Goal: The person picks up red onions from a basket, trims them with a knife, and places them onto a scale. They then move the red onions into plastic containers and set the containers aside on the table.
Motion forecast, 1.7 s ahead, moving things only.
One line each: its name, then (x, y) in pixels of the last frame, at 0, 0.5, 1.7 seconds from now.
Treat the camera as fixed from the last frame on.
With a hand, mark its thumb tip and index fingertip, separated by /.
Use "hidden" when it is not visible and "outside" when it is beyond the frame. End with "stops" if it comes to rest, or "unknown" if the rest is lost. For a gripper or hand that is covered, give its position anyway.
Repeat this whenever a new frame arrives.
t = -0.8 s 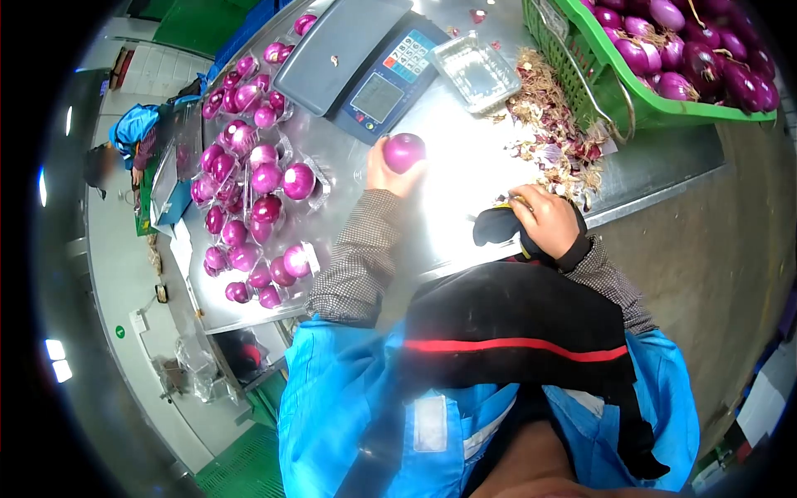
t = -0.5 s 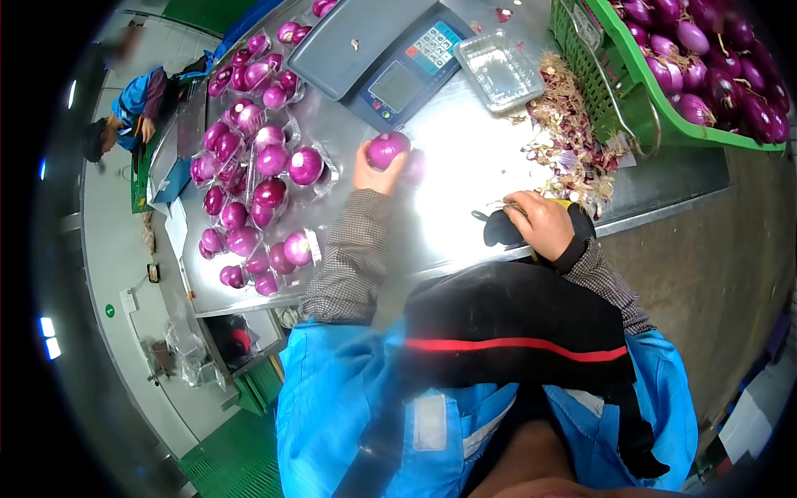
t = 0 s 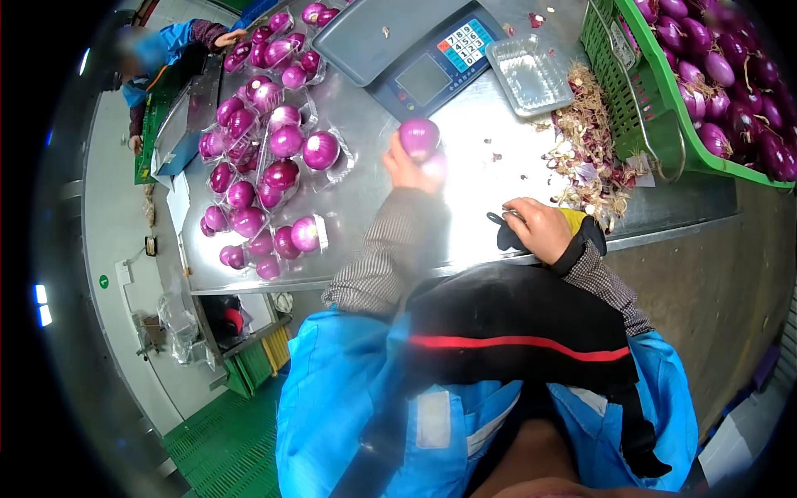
large peeled red onion: (418, 137) (420, 160) (420, 160)
small knife: (509, 213) (511, 208) (522, 185)
left hand: (444, 166)/(396, 136) (434, 215)/(416, 204) (339, 49)/(327, 52)
right hand: (512, 218)/(513, 210) (512, 215)/(513, 207) (527, 204)/(528, 200)

